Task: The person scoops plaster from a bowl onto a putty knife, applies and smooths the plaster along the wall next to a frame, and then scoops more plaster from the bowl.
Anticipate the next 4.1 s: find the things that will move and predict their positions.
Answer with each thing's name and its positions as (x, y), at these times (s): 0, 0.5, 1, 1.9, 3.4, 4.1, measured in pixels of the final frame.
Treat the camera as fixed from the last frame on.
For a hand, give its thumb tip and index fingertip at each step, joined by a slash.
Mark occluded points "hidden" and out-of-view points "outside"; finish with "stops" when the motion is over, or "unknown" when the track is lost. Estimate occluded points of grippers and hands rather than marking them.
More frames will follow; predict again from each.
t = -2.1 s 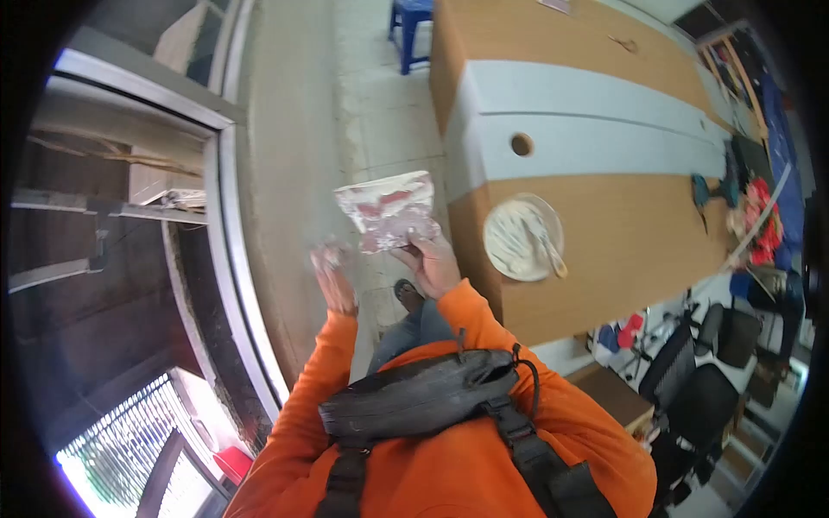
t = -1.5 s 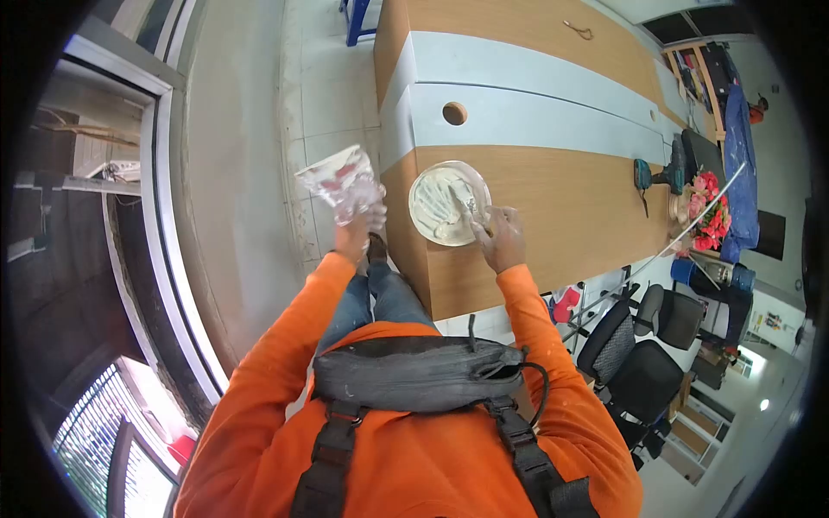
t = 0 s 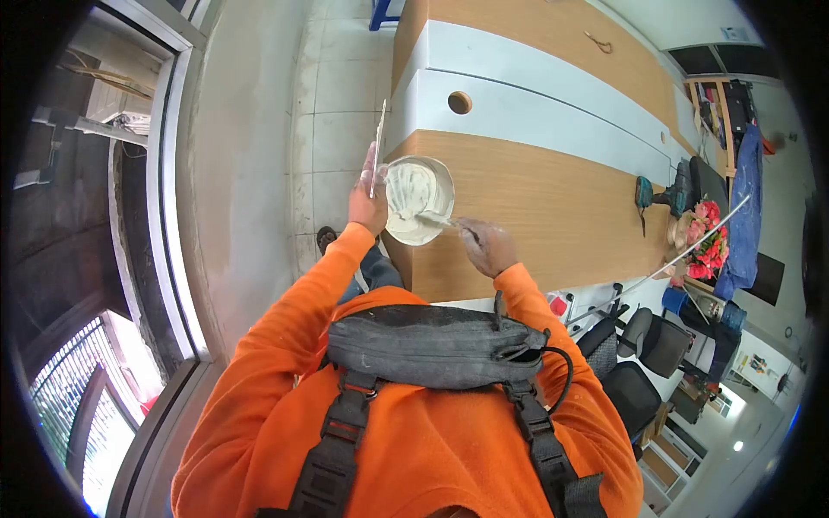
wide plaster-covered scraper blade: (378, 146) (384, 138) (375, 135) (361, 142) (383, 142) (396, 143)
small wooden-handled putty knife: (440, 220) (445, 186) (450, 189) (428, 216) (435, 199) (452, 186)
round bowl of plaster: (417, 199) (412, 188) (420, 182) (413, 182) (422, 182) (422, 182)
left hand: (382, 176)/(375, 164) (377, 168)/(376, 140) (379, 158)/(379, 150) (364, 169)/(365, 161) (382, 172)/(370, 145) (387, 179)/(386, 161)
right hand: (465, 231)/(460, 223) (471, 201)/(468, 194) (452, 195)/(451, 188) (426, 216)/(423, 208) (440, 211)/(439, 199) (451, 193)/(450, 181)

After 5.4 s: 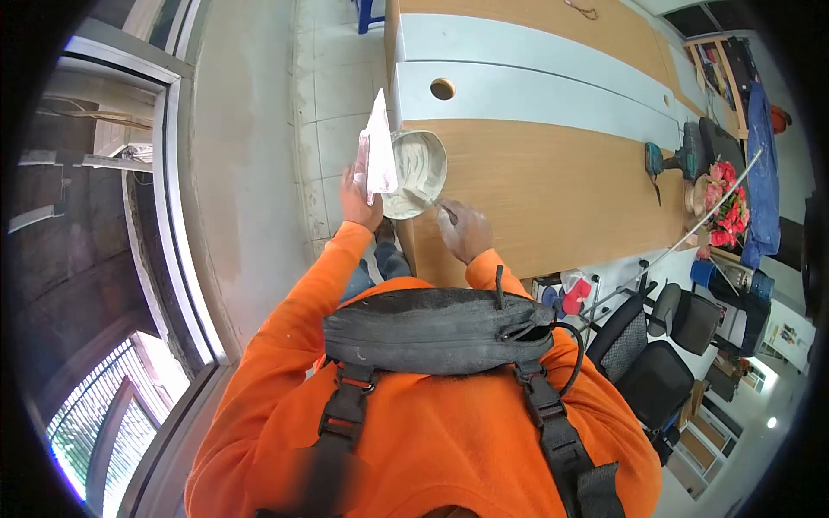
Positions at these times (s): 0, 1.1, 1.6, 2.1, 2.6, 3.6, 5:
wide plaster-covered scraper blade: (380, 146) (384, 139) (405, 123) (385, 127) (383, 137) (431, 199) (436, 168)
small wooden-handled putty knife: (434, 203) (447, 188) (435, 207) (441, 213) (453, 204) (495, 198) (486, 208)
round bowl of plaster: (412, 175) (422, 172) (438, 167) (444, 164) (479, 165) stops
left hand: (374, 185)/(365, 156) (375, 176)/(377, 148) (401, 159)/(394, 133) (394, 147)/(376, 129) (389, 162)/(386, 162) (400, 186)/(414, 162) (401, 161)/(417, 132)
right hand: (444, 206)/(444, 196) (459, 200)/(458, 195) (450, 218)/(443, 218) (449, 209)/(442, 219) (470, 205)/(459, 216) (512, 205)/(504, 204) (482, 216)/(484, 205)

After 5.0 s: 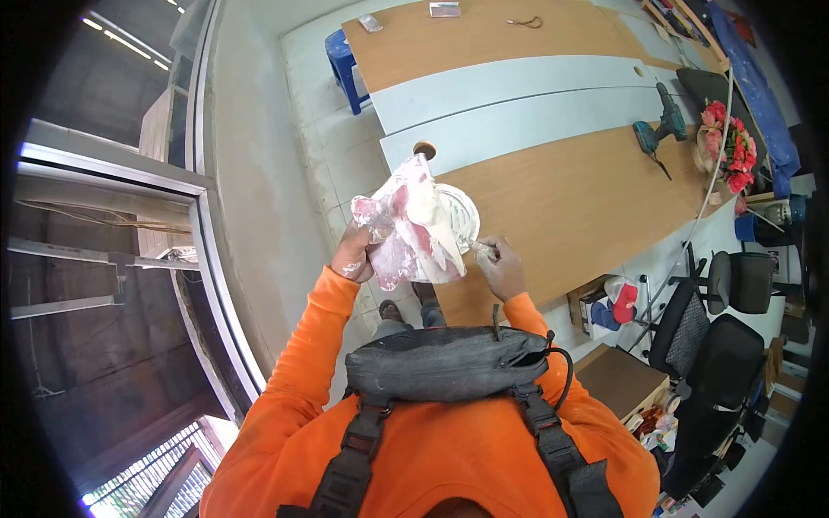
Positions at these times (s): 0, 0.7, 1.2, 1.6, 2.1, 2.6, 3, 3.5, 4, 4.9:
wide plaster-covered scraper blade: (412, 225) (350, 190) (330, 156) (321, 145) (269, 152) (292, 142) (275, 165) (272, 121) (282, 104) (277, 144)
left hand: (378, 228)/(391, 200) (339, 224)/(346, 213) (260, 179)/(265, 177) (241, 114)/(240, 109) (243, 113)/(239, 107) stops
right hand: (478, 255)/(479, 244) (353, 224)/(347, 223) (338, 170)/(334, 166) (321, 150)/(321, 151) (272, 170)/(265, 155) (291, 142)/(291, 134) (281, 172)/(272, 160) (277, 129)/(269, 121) (290, 109)/(283, 102) (284, 158)/(278, 144)

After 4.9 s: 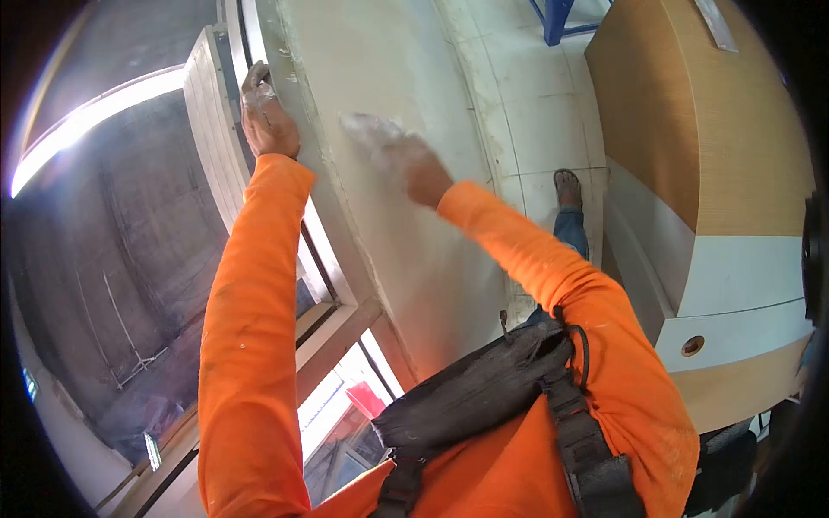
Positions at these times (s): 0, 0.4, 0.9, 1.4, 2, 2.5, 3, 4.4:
wide plaster-covered scraper blade: (370, 133) (403, 121) (414, 272) (435, 88) (433, 105) (419, 220) (345, 82) (336, 118)
right hand: (392, 163)/(373, 136) (423, 139)/(407, 113) (434, 297)/(408, 281) (448, 99)/(441, 81) (441, 118)/(427, 98) (444, 233)/(424, 211) (357, 109)/(335, 83) (362, 148)/(333, 118)

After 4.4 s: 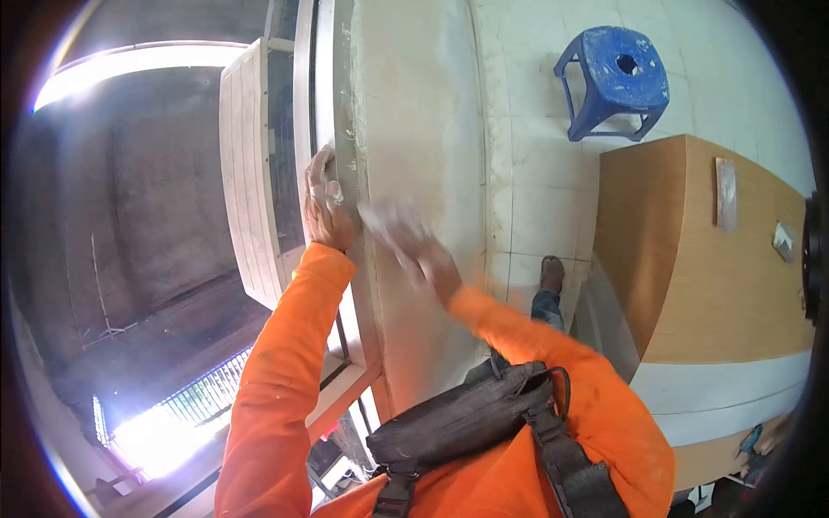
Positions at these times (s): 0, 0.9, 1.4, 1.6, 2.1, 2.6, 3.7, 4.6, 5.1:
wide plaster-covered scraper blade: (391, 223) (452, 267) (411, 171) (444, 154) (444, 163) (397, 88) (386, 74) (431, 150) (430, 68)
left hand: (351, 179)/(330, 150) (331, 181)/(326, 148) (333, 177)/(329, 146) (346, 179)/(332, 152) stops
right hand: (406, 254)/(391, 225) (461, 284)/(451, 266) (425, 200)/(415, 167) (453, 177)/(446, 153) (444, 171)/(428, 142) (413, 111)/(391, 76) (396, 88)/(386, 61) (452, 171)/(431, 147) (436, 91)/(434, 65)

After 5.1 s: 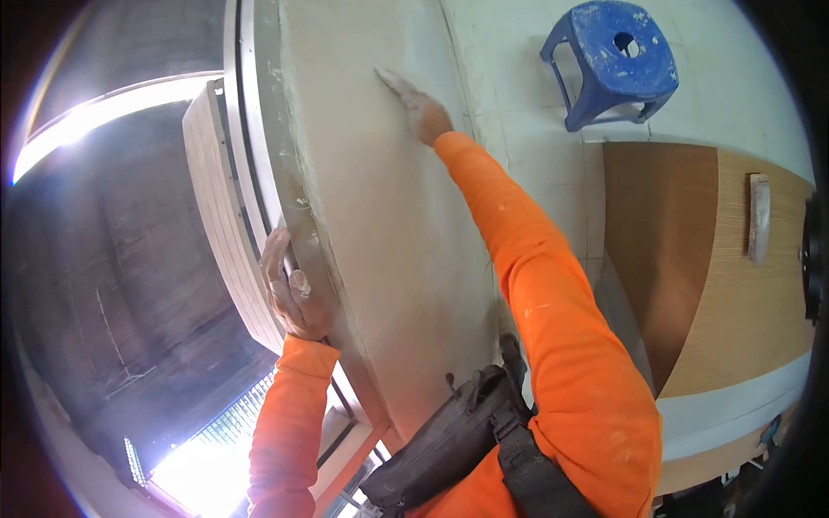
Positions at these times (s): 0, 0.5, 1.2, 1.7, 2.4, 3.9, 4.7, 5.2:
wide plaster-covered scraper blade: (396, 85) (449, 101) (405, 95) (455, 132) (451, 70) (409, 97) (378, 105) (360, 1)
left hand: (308, 258)/(287, 237) (309, 256)/(288, 238) (295, 269)/(288, 238) (298, 270)/(292, 237) (296, 265)/(292, 237) stops
right hand: (409, 111)/(401, 81) (445, 88)/(449, 89) (415, 117)/(413, 103) (448, 111)/(456, 116) (455, 77)/(456, 67) (422, 114)/(417, 95) (395, 131)/(389, 101) (379, 16)/(369, 2)

